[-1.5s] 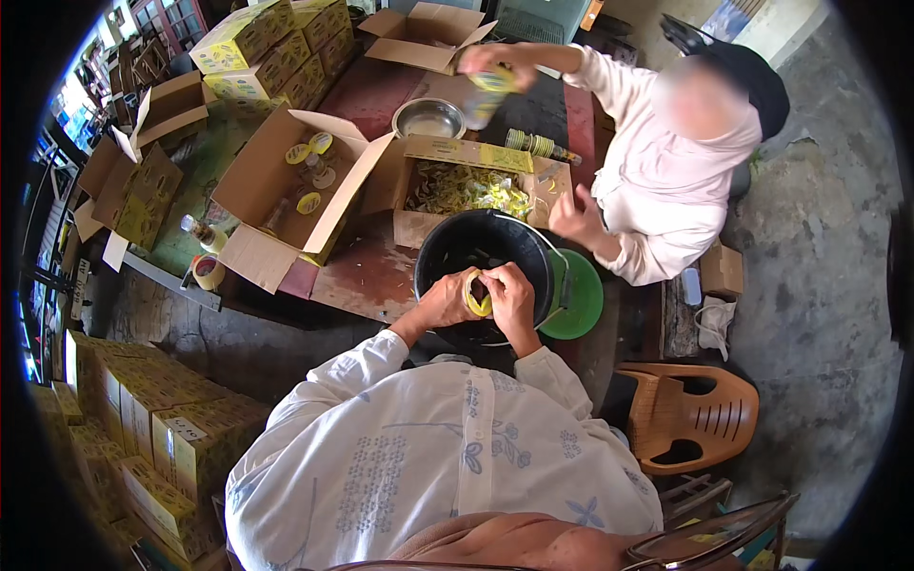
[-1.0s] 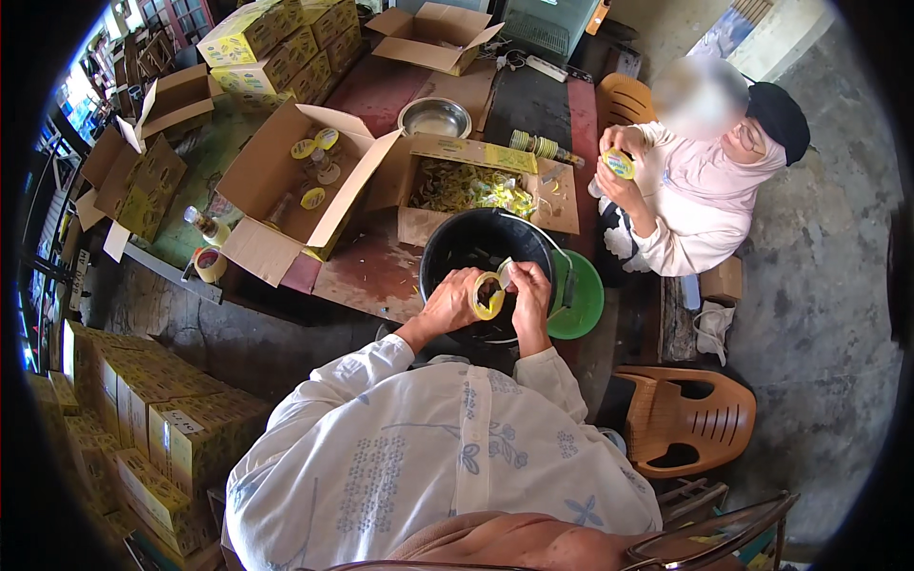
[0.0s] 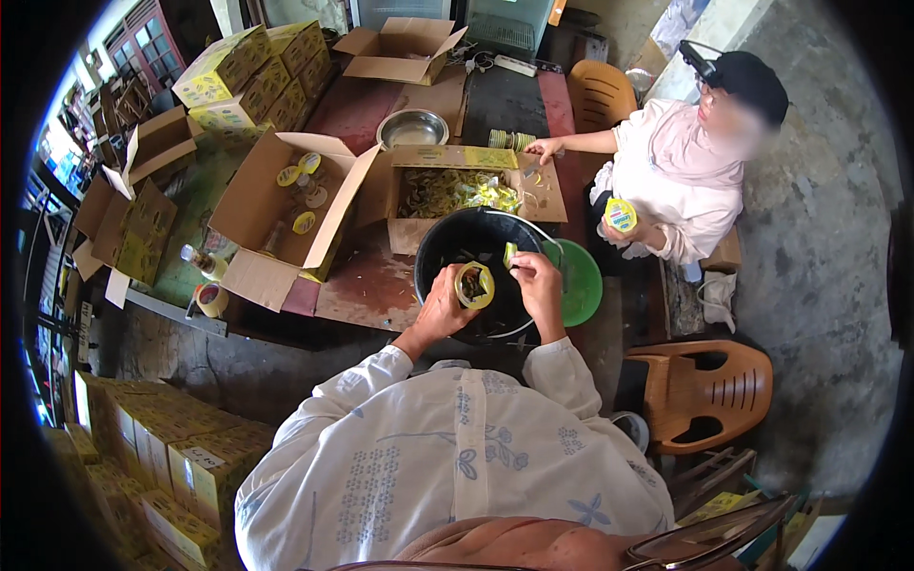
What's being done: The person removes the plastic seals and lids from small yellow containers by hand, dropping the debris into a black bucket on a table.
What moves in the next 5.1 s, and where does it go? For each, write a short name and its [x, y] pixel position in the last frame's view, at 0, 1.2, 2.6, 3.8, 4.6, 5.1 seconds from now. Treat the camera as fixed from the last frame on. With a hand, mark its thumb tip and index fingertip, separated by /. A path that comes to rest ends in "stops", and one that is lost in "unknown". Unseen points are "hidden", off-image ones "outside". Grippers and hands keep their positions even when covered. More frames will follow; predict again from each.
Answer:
clear plastic cup with yellow rim: [474, 285] [474, 298] [504, 302] [475, 298] stops
left hand: [480, 307]/[470, 266] [483, 321]/[481, 284] [506, 314]/[510, 281] [479, 316]/[474, 280] [481, 326]/[485, 289] [471, 322]/[488, 283]
right hand: [506, 267]/[515, 259] [478, 284]/[486, 287] [529, 265]/[531, 267] [484, 299]/[497, 287] stops

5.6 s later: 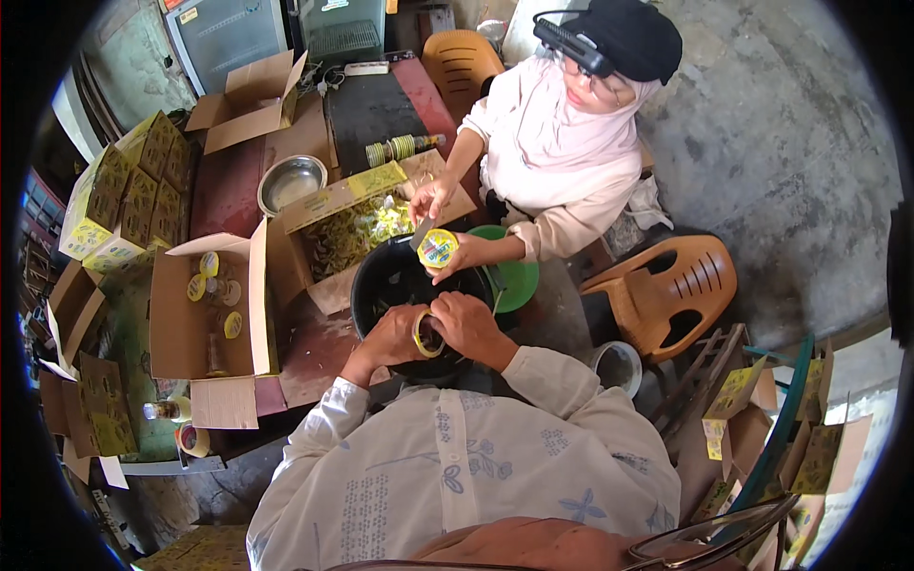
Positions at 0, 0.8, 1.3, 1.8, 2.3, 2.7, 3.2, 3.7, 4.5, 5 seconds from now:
clear plastic cup with yellow rim: [427, 334] [430, 337] [422, 340] [403, 324] [408, 329] [398, 324] [401, 330] [379, 343] [367, 349] [361, 355]
small metal cutter blade: hidden hidden hidden hidden hidden hidden [463, 357] [402, 347] [391, 348] [385, 342]
left hand: [433, 351]/[430, 322] [432, 346]/[430, 316] [432, 356]/[424, 325] [424, 347]/[402, 309] [428, 352]/[407, 312] [410, 346]/[397, 306] [410, 350]/[384, 315] [390, 361]/[362, 335] [383, 363]/[357, 345] [382, 367]/[370, 347]
right hand: [433, 322]/[441, 312] [432, 307]/[447, 316] [451, 311]/[460, 318] [484, 337]/[491, 337] [477, 334]/[488, 330] [506, 344]/[508, 339] [459, 340]/[456, 333] [418, 350]/[410, 346] [403, 348]/[399, 346] [399, 347]/[397, 345]

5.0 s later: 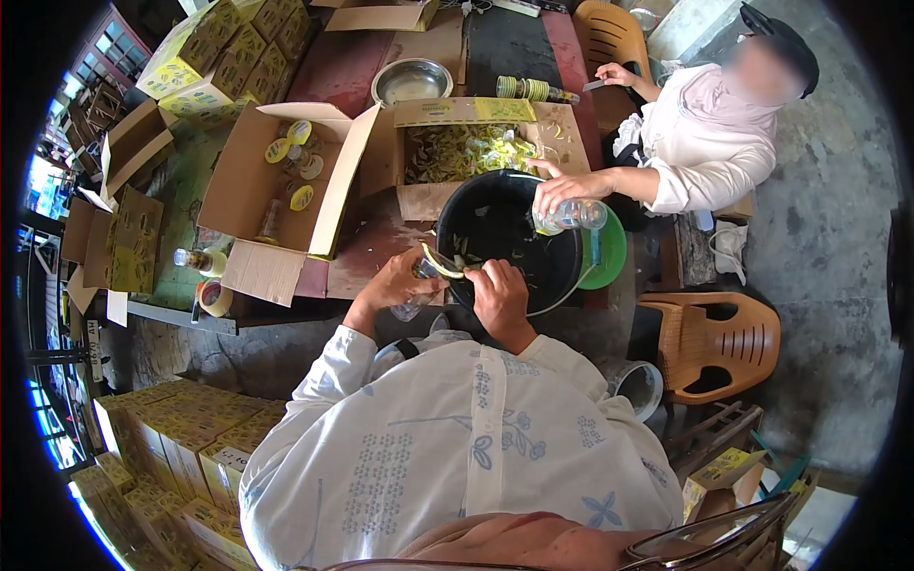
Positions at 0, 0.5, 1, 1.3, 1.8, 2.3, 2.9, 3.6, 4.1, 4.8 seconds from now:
clear plastic cup with yellow rim: [428, 271] [434, 266] [433, 263] [438, 267] [432, 264] [433, 266] [430, 264] [435, 260] [435, 256] [446, 255]
left hand: [446, 291]/[440, 267] [445, 290]/[431, 257] [446, 285]/[439, 258] [443, 287]/[434, 260] [441, 287]/[432, 262] [441, 285]/[429, 261] [439, 286]/[432, 264] [439, 285]/[428, 250] [443, 275]/[425, 238] [449, 275]/[437, 246]

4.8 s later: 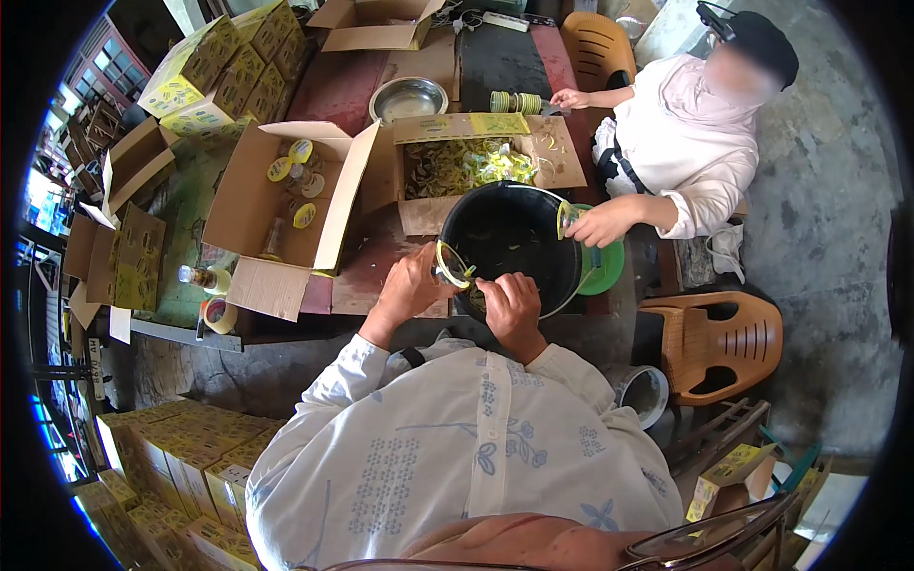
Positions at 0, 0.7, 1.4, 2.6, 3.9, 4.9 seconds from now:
small metal cutter blade: [470, 278] [476, 282] [479, 273] [492, 267] stops
left hand: [452, 284]/[439, 257] [455, 282]/[442, 250] [460, 296]/[455, 270] [473, 292]/[464, 265] [466, 296]/[465, 254] [461, 297]/[473, 279]
right hand: [481, 287]/[482, 287] [488, 289]/[489, 289] [487, 282]/[489, 284] [511, 275]/[510, 273] [496, 283]/[498, 277] [511, 269]/[507, 265]

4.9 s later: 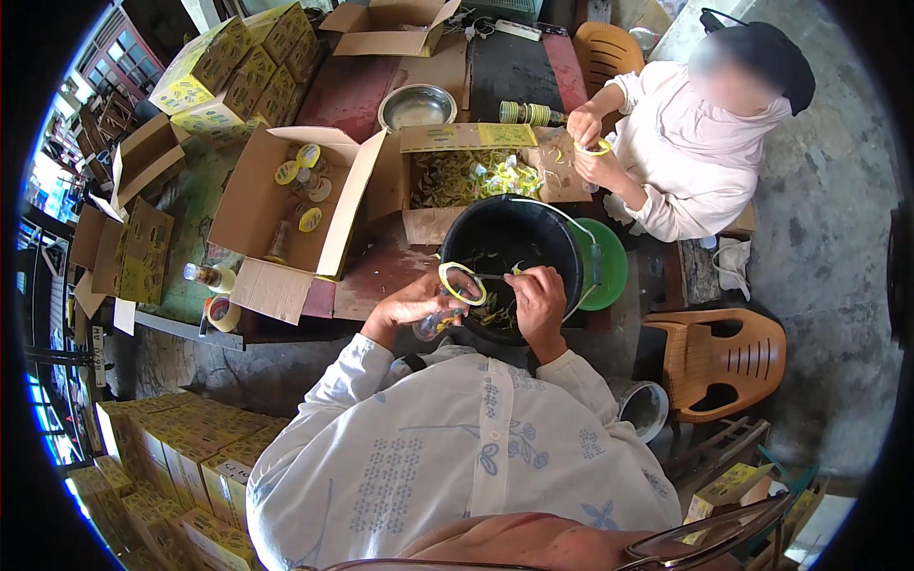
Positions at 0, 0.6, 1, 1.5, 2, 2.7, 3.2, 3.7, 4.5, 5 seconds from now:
clear plastic cup with yellow rim: [456, 291] [462, 284] [472, 291] [477, 298] [478, 309] [454, 270] [456, 265] [458, 270] [482, 276] [484, 275]
small metal cutter blade: [491, 277] [507, 272] [503, 257] [494, 258] [522, 257] [496, 267] [487, 275] [491, 272] [514, 264] [509, 280]
left hand: [460, 310]/[473, 292] [461, 310]/[465, 271] [465, 309]/[467, 271] [474, 311]/[482, 281] [473, 328]/[480, 294] [459, 297]/[449, 242] [464, 292]/[463, 278] [470, 287]/[463, 281] [478, 298]/[482, 291] [482, 295]/[487, 286]
right hand: [511, 283]/[507, 279] [520, 286]/[523, 275] [505, 280]/[511, 273] [492, 288]/[498, 281] [522, 276]/[527, 276] [506, 287]/[509, 274] [496, 295]/[497, 285] [504, 294]/[507, 288] [520, 290]/[522, 281] [510, 296]/[512, 287]

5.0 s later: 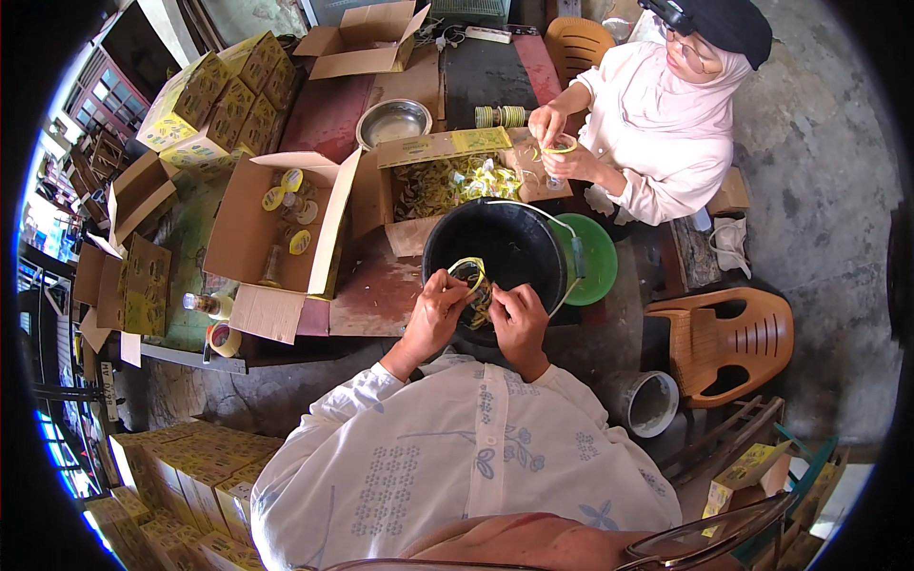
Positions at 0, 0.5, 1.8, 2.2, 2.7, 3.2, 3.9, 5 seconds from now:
clear plastic cup with yellow rim: [466, 280] [468, 276] [473, 276] [471, 282] [475, 284] [468, 288] [473, 303] [501, 286]
small metal cutter blade: [490, 283] [487, 264] [498, 254] [483, 263] [500, 272] [505, 258] stops
left hand: [465, 300]/[470, 291] [472, 294]/[472, 288] [471, 301]/[475, 291] [468, 307]/[475, 298] [477, 299]/[462, 257] [462, 314]/[464, 270] [463, 332]/[478, 289] [492, 312]/[503, 264]
right hand: [493, 298]/[493, 288] [494, 287]/[497, 279] [511, 276]/[513, 267] [497, 284]/[499, 278] [496, 291]/[498, 288] [506, 281]/[505, 271] [512, 282]/[516, 282] [516, 283]/[521, 283]

